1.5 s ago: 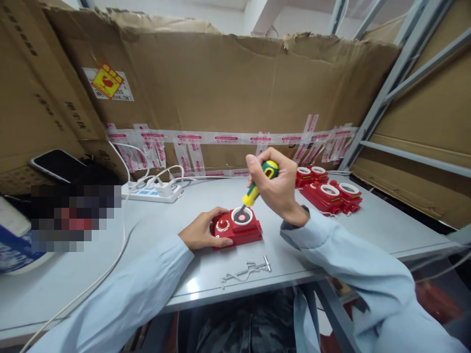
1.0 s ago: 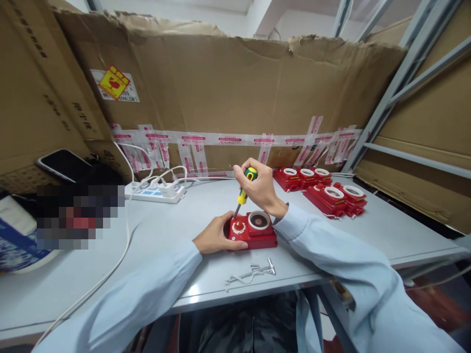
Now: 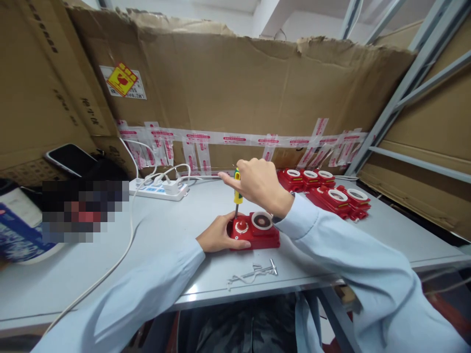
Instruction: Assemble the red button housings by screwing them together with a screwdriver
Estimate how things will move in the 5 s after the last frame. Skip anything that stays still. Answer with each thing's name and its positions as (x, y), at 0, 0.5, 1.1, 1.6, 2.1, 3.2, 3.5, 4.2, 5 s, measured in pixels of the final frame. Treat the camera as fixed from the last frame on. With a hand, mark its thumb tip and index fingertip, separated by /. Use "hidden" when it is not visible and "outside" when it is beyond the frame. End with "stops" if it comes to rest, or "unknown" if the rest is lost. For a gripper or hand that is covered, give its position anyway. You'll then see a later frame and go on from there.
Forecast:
left hand: (250, 246)/(248, 219) (249, 246)/(248, 221) (250, 246)/(248, 221) (250, 246)/(248, 221) (250, 246)/(248, 221) (250, 246)/(248, 221) (249, 246)/(248, 221) (237, 217)/(239, 216) (239, 214)/(232, 217)
right hand: (221, 174)/(239, 178) (229, 184)/(240, 179) (230, 193)/(227, 179) (237, 192)/(223, 171) (236, 188)/(230, 177) (236, 191)/(233, 172) (237, 192)/(234, 170) (241, 194)/(232, 167) (238, 187)/(230, 168)

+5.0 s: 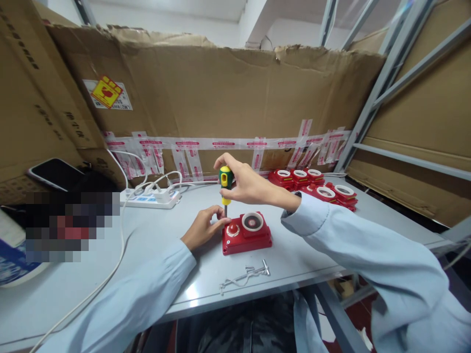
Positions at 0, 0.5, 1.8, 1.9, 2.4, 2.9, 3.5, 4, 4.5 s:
green and yellow screwdriver: (226, 190) (251, 182) (232, 210) (232, 210) (235, 211) (225, 220) (231, 216) (229, 219) (228, 219)
left hand: (230, 217)/(224, 221) (242, 246)/(236, 225) (240, 250)/(237, 231) (240, 249)/(237, 230) (240, 249)/(237, 229) (240, 249)/(240, 228) (239, 249)/(238, 228) (238, 244)/(239, 228) (240, 244)/(236, 233)
right hand: (225, 191)/(216, 173) (248, 174)/(254, 151) (227, 206)/(226, 187) (226, 206)/(226, 187) (224, 207)/(232, 195) (216, 216)/(212, 208) (217, 205)/(227, 194) (208, 208)/(221, 194) (219, 213)/(206, 200)

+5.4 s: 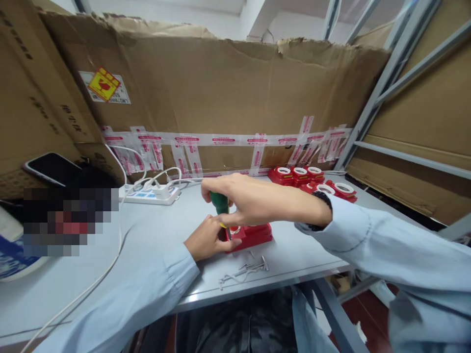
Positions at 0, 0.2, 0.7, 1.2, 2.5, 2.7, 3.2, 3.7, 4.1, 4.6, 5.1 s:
green and yellow screwdriver: (222, 213) (228, 213) (230, 214) (226, 211) (256, 170) (289, 171) (271, 216) (271, 208) (283, 194) stops
red housing cover with knob: (247, 231) (248, 230) (247, 229) (248, 230) (247, 224) (247, 224) (247, 224) (247, 217) (259, 188) (260, 191) (257, 194)
white plastic ring: (253, 223) (253, 223) (251, 221) hidden (253, 215) (253, 215) (252, 215) (252, 208) (265, 183) (265, 186) (263, 188)
black square plate with red dot: hidden hidden hidden hidden (252, 216) (252, 216) (252, 216) (253, 217) (253, 218) (236, 201) (182, 213)
left hand: (239, 240)/(236, 228) (238, 240)/(237, 225) (239, 239)/(236, 227) (239, 240)/(237, 226) (236, 236)/(233, 235) (246, 259)/(246, 259) (240, 263)/(258, 257) (229, 239)/(239, 238) (255, 234)/(257, 208) (238, 215)/(236, 192) (187, 213)/(179, 205)
right hand: (222, 215)/(210, 206) (226, 207)/(210, 199) (215, 209)/(210, 185) (228, 216)/(213, 200) (256, 156)/(257, 142) (285, 157)/(287, 141) (266, 241)/(251, 202) (262, 230)/(251, 205) (264, 198)/(267, 184) (263, 202)/(265, 185) (263, 205)/(264, 187)

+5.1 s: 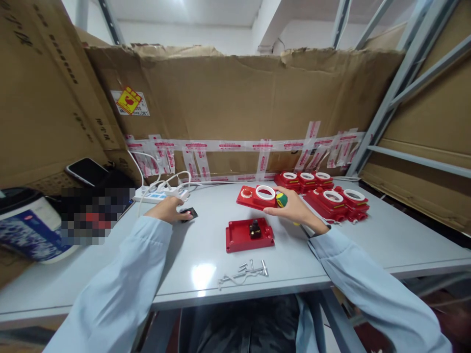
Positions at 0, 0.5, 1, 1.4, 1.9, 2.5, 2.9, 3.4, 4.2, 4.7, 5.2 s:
green and yellow screwdriver: (284, 202) (267, 208) (286, 227) (282, 228) (278, 225) (268, 207) (267, 212) (269, 209) (261, 218) (270, 209) (267, 207)
red housing cover with knob: (259, 198) (242, 204) (255, 214) (254, 211) (255, 202) (248, 198) (246, 211) (251, 205) (240, 218) (250, 209) (249, 209)
white plastic ring: (266, 192) (242, 202) (245, 219) (244, 215) (241, 206) (239, 204) (238, 207) (240, 204) (229, 213) (210, 200) (187, 211)
left hand: (194, 214)/(187, 206) (247, 215)/(249, 190) (250, 234)/(253, 218) (246, 232)/(252, 206) (242, 220)/(245, 193) (236, 205)/(241, 192) (236, 201)/(243, 201) (239, 214)/(239, 193) (236, 202)/(233, 218) (214, 199)/(207, 203) (189, 218)/(187, 210)
right hand: (265, 209)/(267, 191) (249, 220)/(253, 187) (257, 200)/(267, 221) (257, 195)/(260, 218) (254, 204)/(250, 203) (247, 223)/(252, 183) (250, 226)/(247, 192) (249, 226)/(255, 186) (253, 219)/(240, 206) (255, 214)/(252, 192) (253, 216)/(252, 190)

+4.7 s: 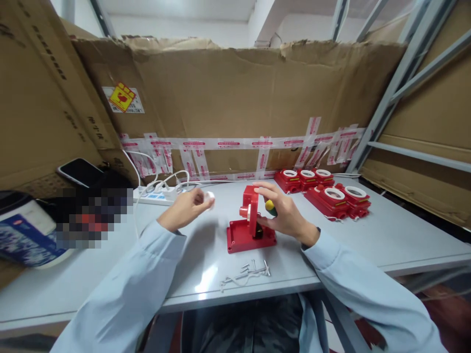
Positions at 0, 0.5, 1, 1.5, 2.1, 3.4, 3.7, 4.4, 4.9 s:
red housing cover with knob: (251, 209) (250, 209) (249, 209) (250, 209) (250, 209) (256, 199) (259, 196) (253, 223) (240, 200)
white plastic ring: (210, 200) (186, 212) (178, 205) (187, 207) stops
black square plate with red dot: (187, 215) (187, 215) (187, 215) (187, 215) (183, 217) hidden (170, 222) stops
left hand: (213, 199)/(206, 203) (188, 218)/(186, 211) (185, 207)/(182, 199) (187, 219)/(192, 216) (180, 224)/(181, 216) (202, 204)/(201, 192) (251, 227)/(252, 182) (242, 240)/(253, 210) (240, 213)/(235, 194)
right hand: (257, 214)/(253, 191) (254, 216)/(253, 189) (255, 216)/(252, 189) (255, 217)/(252, 188) (255, 217)/(253, 188) (254, 218)/(260, 181) (253, 223)/(260, 180) (266, 234)/(256, 199) (259, 209)/(256, 187)

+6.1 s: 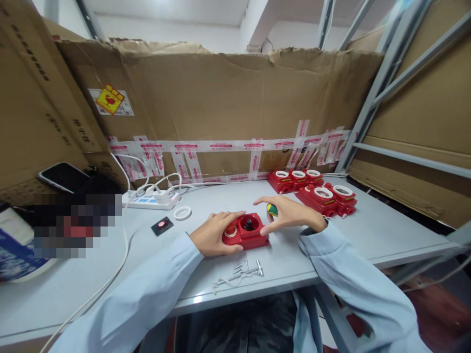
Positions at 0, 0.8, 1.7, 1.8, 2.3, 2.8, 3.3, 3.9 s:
green and yellow screwdriver: (273, 211) (271, 208) (329, 198) (325, 201) (248, 220) (278, 205) (279, 217) (270, 224)
red housing cover with knob: (244, 227) (203, 190) (197, 190) stops
red housing base: (246, 242) (205, 201) (195, 200) stops
red button housing with white ring: (317, 199) (317, 199) (314, 201) (310, 203) (230, 223) (225, 226) (219, 218) (219, 215)
left hand: (241, 250)/(247, 213) (205, 202)/(205, 193) (213, 212)/(212, 199) (212, 212)/(212, 200) (231, 239)/(235, 203) (227, 240)/(234, 211) (225, 234)/(229, 204) (224, 226)/(227, 199)
right hand: (264, 232)/(255, 205) (259, 222)/(256, 196) (313, 204)/(321, 193) (310, 207)/(316, 193) (239, 238)/(231, 210) (276, 181)/(272, 184) (251, 209)/(257, 213) (244, 218)/(245, 220)

